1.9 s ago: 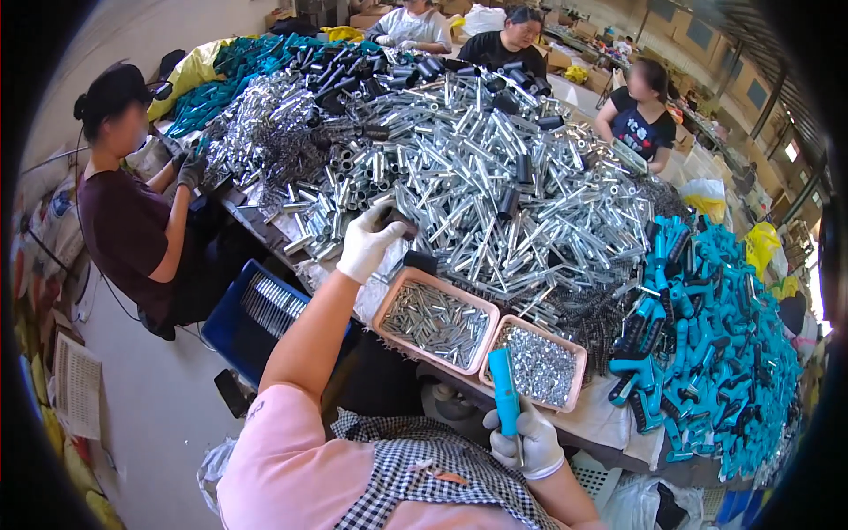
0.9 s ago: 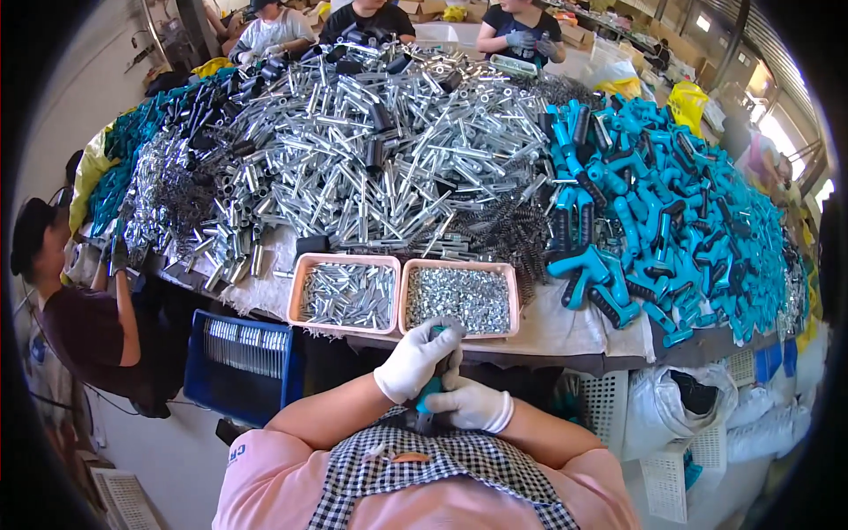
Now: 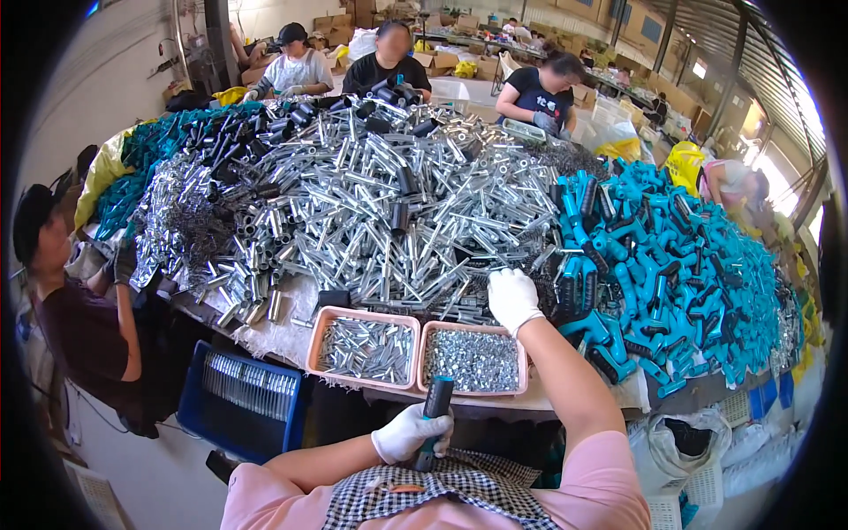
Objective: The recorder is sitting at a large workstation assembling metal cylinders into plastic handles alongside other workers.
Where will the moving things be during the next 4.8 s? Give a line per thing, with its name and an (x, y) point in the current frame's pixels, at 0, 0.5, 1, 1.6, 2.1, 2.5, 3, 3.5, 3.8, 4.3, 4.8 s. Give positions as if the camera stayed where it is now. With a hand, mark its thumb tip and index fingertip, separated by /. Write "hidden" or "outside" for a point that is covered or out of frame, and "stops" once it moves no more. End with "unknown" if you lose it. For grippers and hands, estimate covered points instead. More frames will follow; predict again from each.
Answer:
teal barrel housing with metal tube: (431, 431) (406, 410) hidden hidden hidden hidden (393, 461) hidden hidden hidden hidden
black grip sleeve: (439, 399) (431, 395) (484, 424) (462, 417) (432, 408) (437, 421) (435, 462) (440, 442) (436, 392) (440, 405) (440, 422)
teal and black pistol-grip handle: (590, 325) (590, 325) (590, 325) (600, 301) (532, 405) (506, 428) (494, 439) (492, 442) (485, 428) (508, 408) (504, 431)
dark coil spring: (501, 269) (498, 349) hidden hidden hidden hidden hidden hidden hidden hidden hidden
left hand: (452, 424)/(449, 423) (435, 414)/(428, 398) (478, 435)/(471, 419) (464, 431)/(464, 411) (417, 418)/(414, 399) (406, 431)/(406, 412) (410, 481)/(417, 473) (421, 453)/(428, 438) (411, 378)/(410, 371) (416, 406)/(414, 386) (420, 427)/(421, 412)
right hand: (491, 286)/(494, 284) (505, 355)/(494, 351) (513, 426)/(516, 381) (569, 315)/(588, 295) (532, 414)/(518, 388) (497, 445)/(486, 414) (490, 459)/(471, 459) (488, 448)/(467, 435) (488, 403)/(459, 408) (536, 377)/(529, 349) (529, 419)/(514, 370)

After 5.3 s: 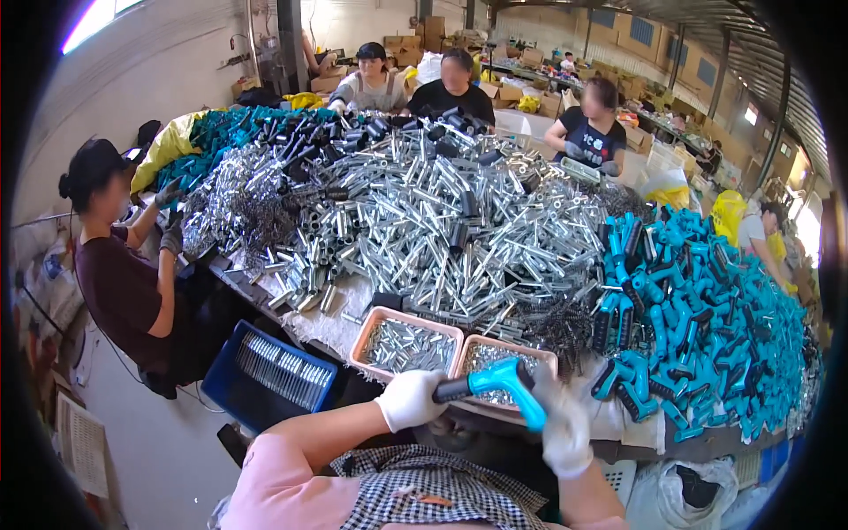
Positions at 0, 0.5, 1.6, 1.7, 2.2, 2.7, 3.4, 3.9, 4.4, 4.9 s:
black grip sleeve: (452, 390) (460, 421) hidden hidden hidden hidden hidden hidden hidden hidden
teal and black pistol-grip handle: (513, 382) (520, 420) (407, 435) (398, 440) (395, 453) hidden hidden hidden hidden hidden
short metal nozzle tube: hidden hidden hidden hidden (594, 303) (593, 344) (484, 440) (482, 437) (484, 445) (480, 447)
left hand: (445, 417)/(443, 404) (440, 428)/(445, 414) (449, 417)/(434, 416) (460, 427)/(450, 422) (473, 433)/(460, 433) (455, 422)/(464, 408) (476, 457)/(479, 436) (471, 454)/(478, 431) (475, 461)/(482, 440) (475, 463)/(481, 443)
right hand: (535, 424)/(529, 385) (545, 389)/(531, 371) (577, 341)/(579, 334) (584, 330)/(591, 326) (588, 327)/(601, 310) (593, 344)/(591, 338) (475, 445)/(475, 413) (474, 456)/(481, 431) (483, 457)/(491, 440) (475, 460)/(486, 445)

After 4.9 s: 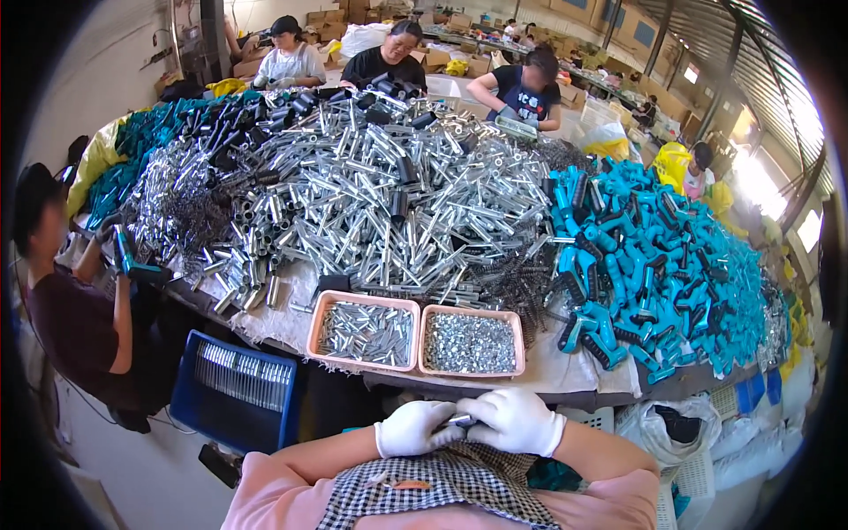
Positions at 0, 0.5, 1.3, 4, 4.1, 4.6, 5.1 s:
short metal nozzle tube: (464, 420) (473, 431) (429, 372) (490, 460) (500, 458) hidden hidden
left hand: (462, 436)/(462, 415) (463, 446)/(466, 424) (423, 394)/(418, 390) (500, 448)/(504, 449) (517, 459)/(529, 432) (474, 352)/(476, 335) (495, 362)/(491, 344)
right hand: (462, 434)/(469, 417) (467, 441)/(483, 426) (475, 435)/(466, 406) (510, 520)/(495, 500) (513, 517)/(509, 508) (536, 472)/(538, 474) (554, 436)/(555, 434)

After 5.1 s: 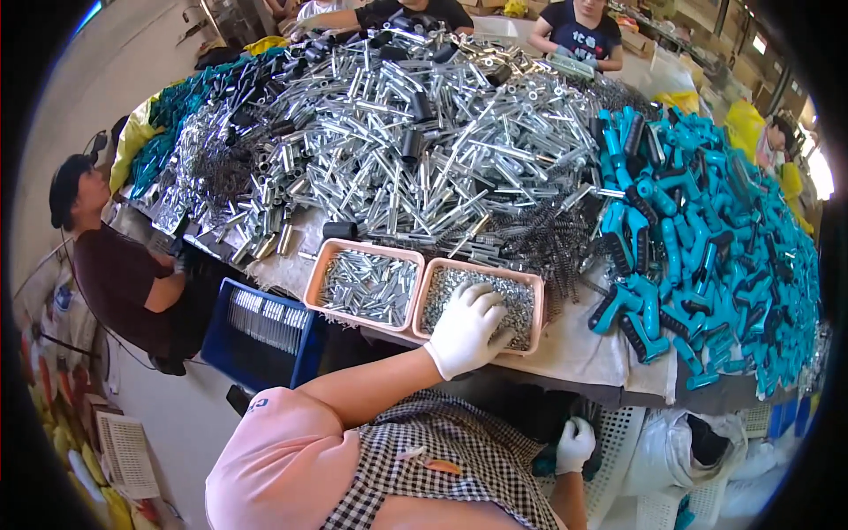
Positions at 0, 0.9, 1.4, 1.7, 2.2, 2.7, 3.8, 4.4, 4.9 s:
slotted metal cylinder: hidden hidden (517, 243) (463, 332) (500, 369) (516, 353) (489, 432) (533, 378) (454, 386)
narrow metal tube: hidden hidden (293, 188) (415, 276) (492, 364) hidden hidden (502, 356) hidden
left hand: (507, 333)/(505, 311) (318, 215)/(310, 212) (289, 180)/(296, 182) (410, 283)/(414, 252) (481, 365)/(507, 348) (481, 360)/(487, 330) (494, 306)/(493, 285) (437, 354)/(450, 322) (446, 402)/(446, 382)
right hand: (571, 424)/(573, 421) (484, 231)/(503, 203) (529, 262)/(513, 234) (458, 347)/(460, 323) (486, 384)/(496, 347) (508, 367)/(506, 349) (463, 452)/(466, 415) (523, 387)/(526, 364) (452, 396)/(442, 350)

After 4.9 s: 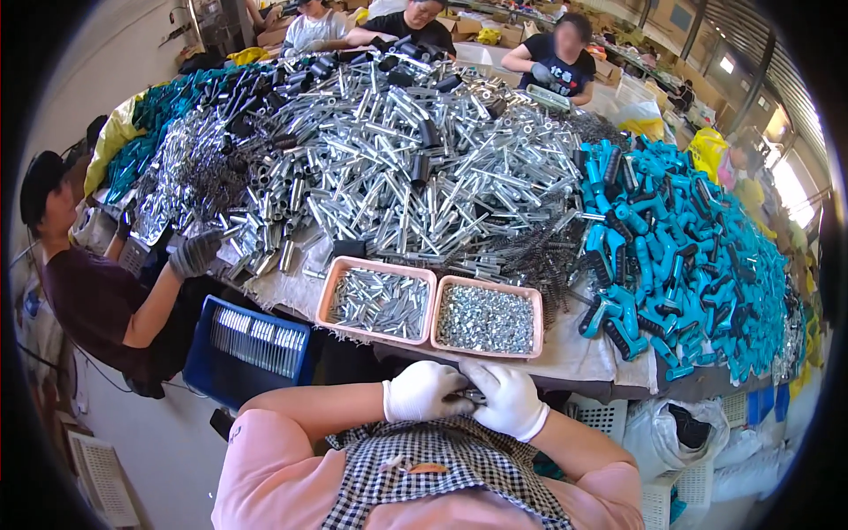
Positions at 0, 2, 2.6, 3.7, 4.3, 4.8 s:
slotted metal cylinder: (473, 394) (452, 383) (486, 392) (497, 396) (523, 389) (573, 384)
narrow metal tube: hidden (424, 370) (459, 379) hidden hidden hidden
thin metal piston rod: hidden hidden (412, 351) (461, 377) hidden hidden
left hand: (467, 409)/(463, 391) (291, 348)/(289, 348) (392, 325)/(389, 325) (443, 354)/(451, 366) (502, 361)/(491, 369) (594, 312)/(601, 297)
right hand: (471, 403)/(463, 361) (447, 398)/(449, 370) (479, 403)/(488, 383) (494, 407)/(508, 386) (514, 403)/(532, 384) (561, 396)/(578, 382)

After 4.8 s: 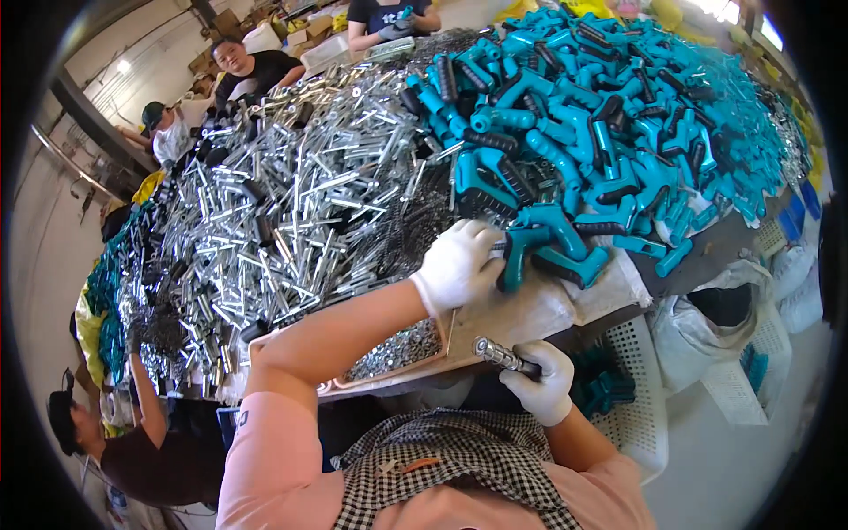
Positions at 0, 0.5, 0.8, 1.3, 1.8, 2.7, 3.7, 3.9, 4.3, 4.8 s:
slotted metal cylinder: (509, 359) (526, 349) (509, 349) (518, 349) (491, 356) (405, 443) (395, 425) hidden hidden hidden
teal slotted barrel housing: hidden hidden hidden hidden (391, 196) (355, 446) (357, 433) (363, 431) (360, 392) (367, 400)
left hand: (497, 263)/(498, 240) (453, 142)/(447, 128) (457, 143)/(444, 128) (444, 132)/(437, 136) (386, 190)/(375, 132) (339, 446)/(344, 440) (330, 424)/(339, 427) (340, 418)/(349, 426) (284, 374)/(276, 374) (303, 344)/(299, 341)
right hand: (501, 377)/(513, 356) (520, 368)/(530, 350) (500, 367)/(511, 348) (513, 368)/(522, 349) (489, 376)/(494, 358) (397, 458)/(391, 436) (383, 451)/(381, 421) (364, 449)/(357, 412) (371, 416)/(377, 402) (378, 422)/(379, 400)

